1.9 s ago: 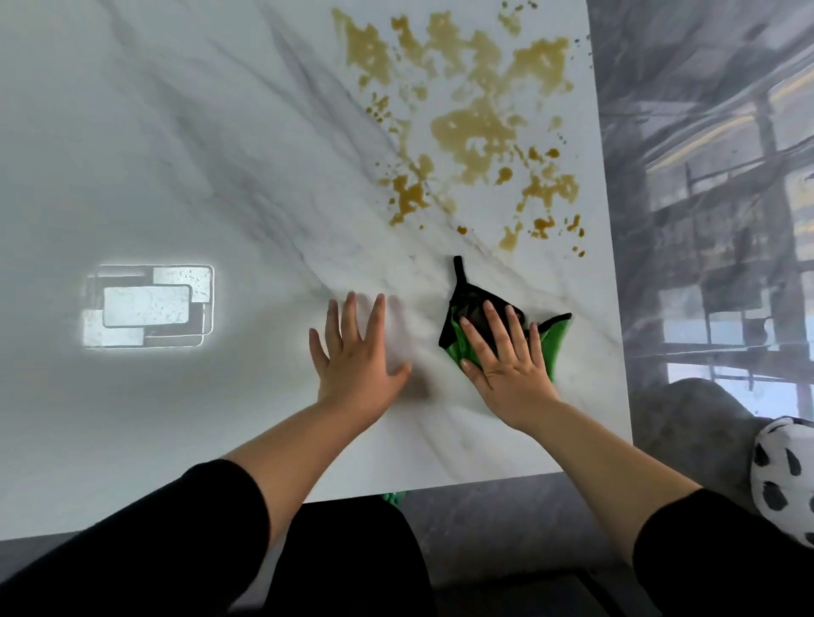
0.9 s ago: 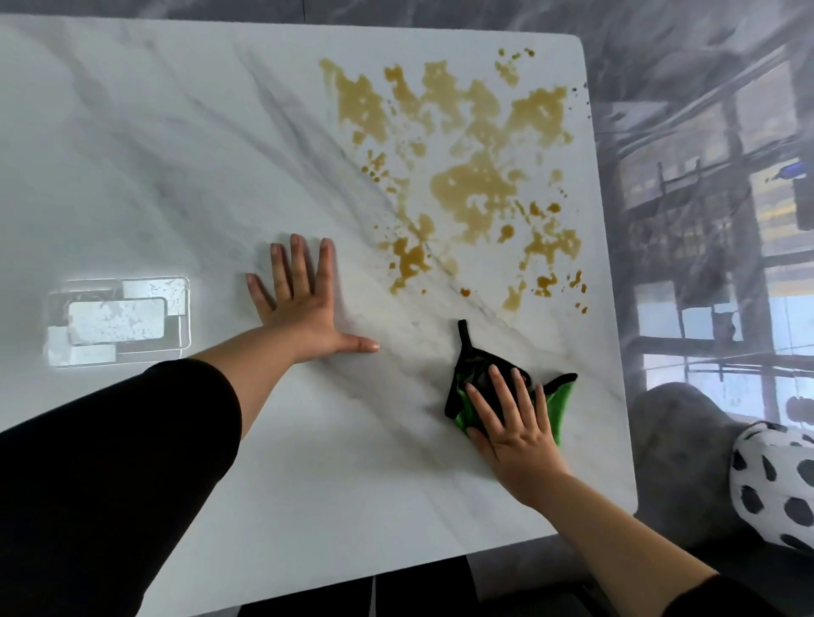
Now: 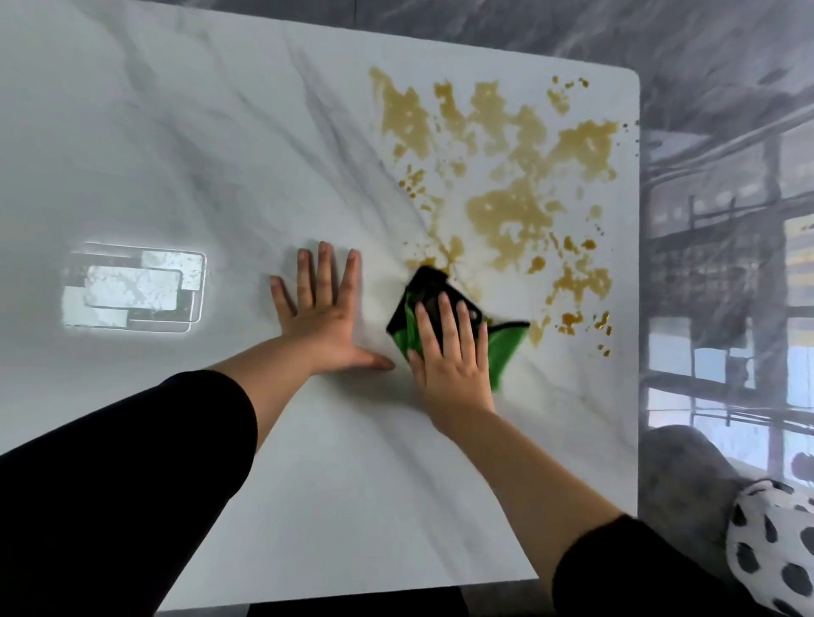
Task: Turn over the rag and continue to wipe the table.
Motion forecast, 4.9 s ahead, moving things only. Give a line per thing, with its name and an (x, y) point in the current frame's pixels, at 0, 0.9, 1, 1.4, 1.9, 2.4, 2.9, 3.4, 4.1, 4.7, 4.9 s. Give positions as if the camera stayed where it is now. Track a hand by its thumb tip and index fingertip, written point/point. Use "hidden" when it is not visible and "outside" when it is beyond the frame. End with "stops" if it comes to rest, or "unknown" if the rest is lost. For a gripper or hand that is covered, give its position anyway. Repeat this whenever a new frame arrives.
green and black rag: (452, 333) (447, 213) (451, 233) (443, 217) (438, 228) (421, 177) (393, 93) (418, 217) (412, 159) (394, 183) (386, 107)
right hand: (416, 349)/(426, 310) (411, 221)/(423, 181) (414, 248)/(426, 207) (403, 226)/(418, 183) (393, 240)/(411, 193) (377, 180)/(396, 134) (349, 86)/(369, 43) (378, 240)/(393, 184) (416, 157)/(413, 127) (364, 208)/(371, 156) (353, 129)/(365, 79)

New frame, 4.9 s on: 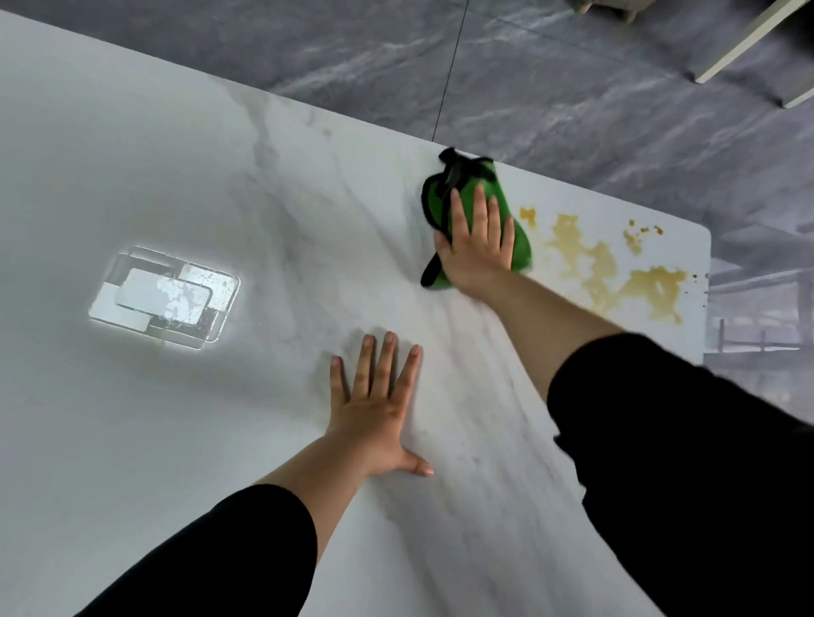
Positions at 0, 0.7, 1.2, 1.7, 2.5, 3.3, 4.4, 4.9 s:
green and black rag: (472, 219) (492, 397) (508, 515) (484, 452) (532, 564) (528, 577) (500, 492) outside
left hand: (432, 469)/(409, 343) (441, 479)/(413, 341) (440, 487)/(414, 344) (433, 490)/(415, 346) (438, 488)/(416, 346) (436, 491)/(417, 349) (426, 409)/(414, 344) (452, 445)/(423, 351)
right hand: (438, 232)/(458, 192) (461, 413)/(480, 370) (474, 529)/(492, 479) (465, 475)/(454, 429) outside/(612, 609) (562, 591)/(553, 569) (450, 488)/(459, 440) (522, 606)/(544, 554)

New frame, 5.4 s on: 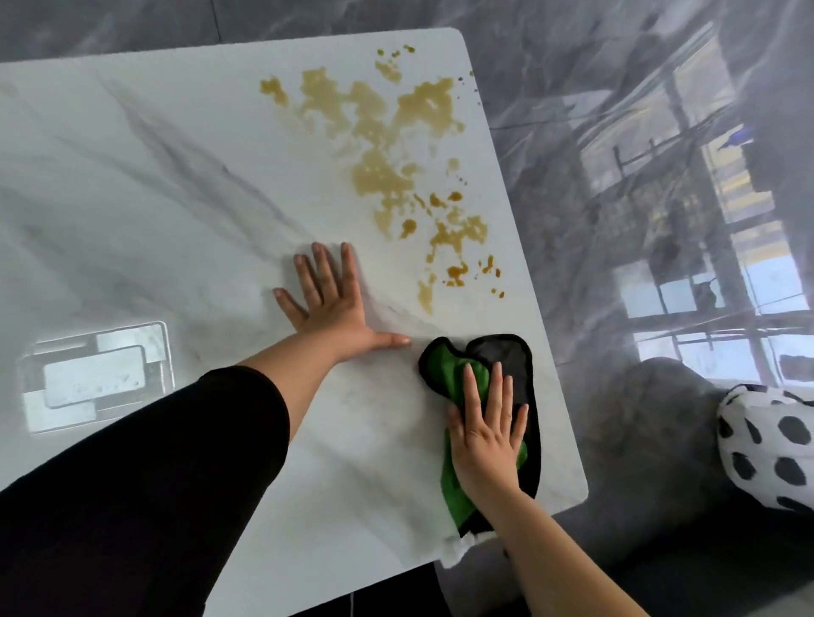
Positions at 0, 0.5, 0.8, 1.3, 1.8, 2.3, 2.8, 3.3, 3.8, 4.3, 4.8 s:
green and black rag: (486, 417) (496, 322) (491, 331) (468, 320) (446, 262) (444, 263) (447, 295) (459, 293) (476, 288) (478, 279) (478, 275)
right hand: (454, 407)/(470, 367) (462, 311)/(478, 272) (452, 305)/(464, 266) (430, 324)/(439, 282) (410, 241)/(406, 209) (408, 245)/(399, 211) (412, 299)/(400, 263) (430, 305)/(421, 265) (433, 265)/(433, 227) (428, 254)/(428, 214) (420, 260)/(425, 213)

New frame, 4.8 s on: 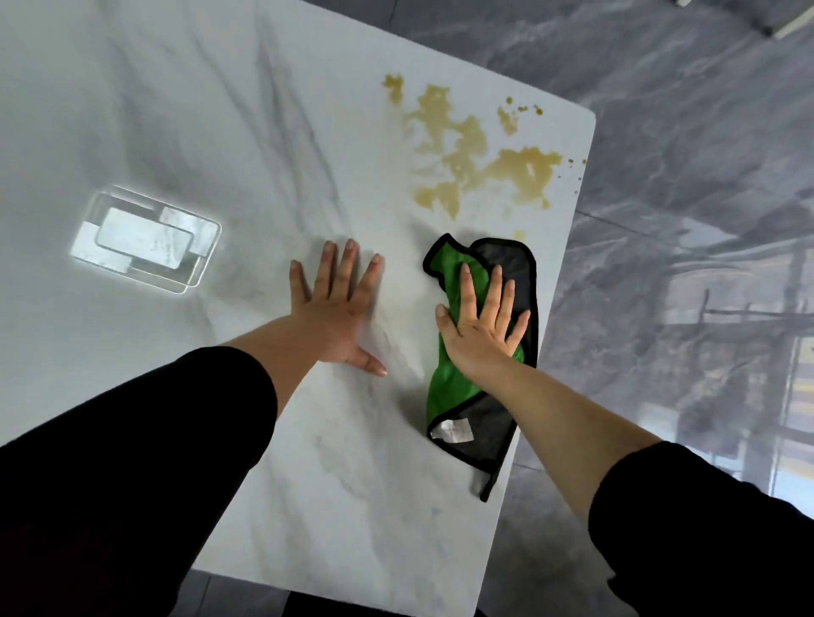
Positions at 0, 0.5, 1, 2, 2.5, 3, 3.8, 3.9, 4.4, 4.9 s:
green and black rag: (482, 349) (480, 346) (479, 365) (456, 312) (481, 277) (456, 177) (412, 119) (424, 151) (405, 83) (413, 140)
left hand: (389, 374)/(370, 248) (386, 373)/(368, 247) (393, 370)/(371, 246) (390, 361)/(371, 251) (420, 233)/(351, 175) (439, 244)/(348, 173) (437, 261)/(345, 171) stops
right hand: (437, 304)/(465, 264) (425, 308)/(460, 263) (462, 310)/(475, 292) (463, 305)/(462, 261) (452, 311)/(471, 265) (428, 200)/(424, 162) (382, 141)/(373, 108) (398, 175)/(386, 140) (376, 105)/(367, 70) (385, 163)/(374, 127)

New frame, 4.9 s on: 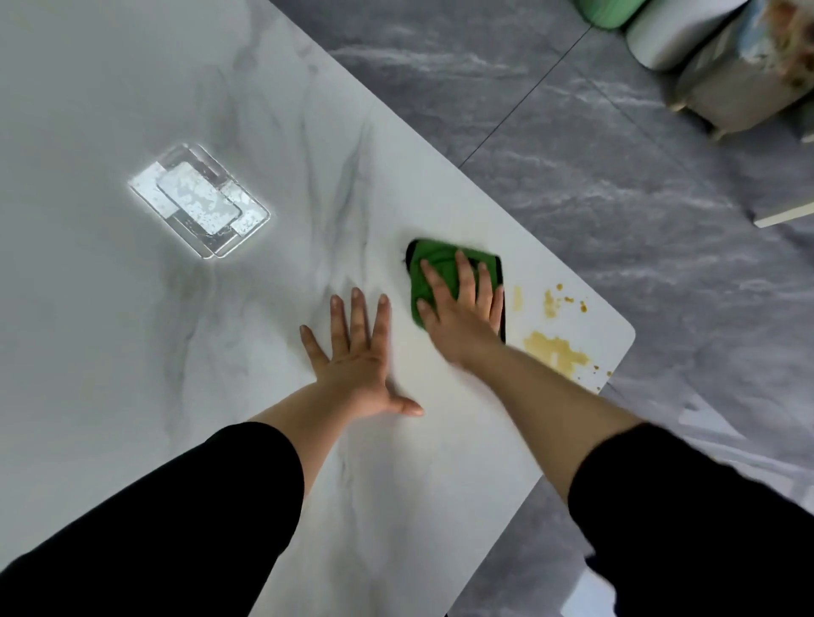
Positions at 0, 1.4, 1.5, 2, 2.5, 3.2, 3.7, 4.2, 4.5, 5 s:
green and black rag: (455, 288) (487, 439) (488, 445) (581, 346) (562, 391) (532, 392) (523, 301) (503, 446) (494, 447) (534, 400)
left hand: (426, 417)/(378, 293) (506, 340)/(441, 259) (508, 342)/(442, 260) (511, 347)/(450, 259) (509, 345)/(450, 259) (470, 307)/(444, 262) (492, 292)/(444, 261) (478, 308)/(442, 259) stops
right hand: (420, 297)/(425, 260) (451, 447)/(459, 403) (455, 455)/(462, 410) (545, 344)/(565, 313) (529, 398)/(540, 359) (499, 406)/(501, 366) (494, 313)/(490, 279) (490, 444)/(542, 382) (494, 440)/(506, 429) (497, 435)/(511, 408)

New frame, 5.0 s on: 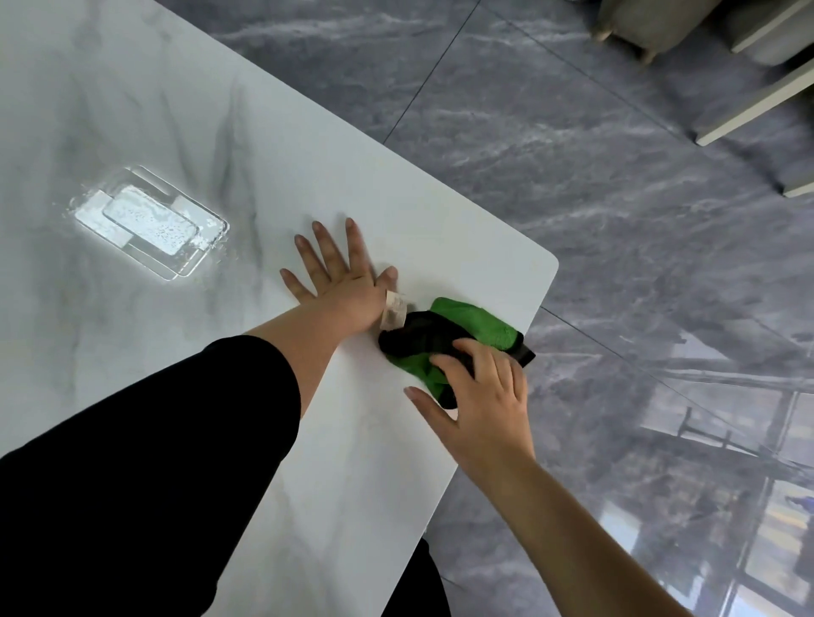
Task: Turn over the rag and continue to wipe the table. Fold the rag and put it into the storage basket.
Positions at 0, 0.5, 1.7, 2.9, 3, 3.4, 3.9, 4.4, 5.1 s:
green and black rag: (452, 346) (457, 219) (444, 385) outside outside outside outside outside outside
left hand: (390, 265)/(346, 219) (386, 255)/(349, 223) (381, 347)/(355, 259) outside outside outside outside outside outside
right hand: (415, 388)/(434, 359) (420, 229)/(423, 193) (433, 425)/(414, 367) outside outside outside outside outside outside

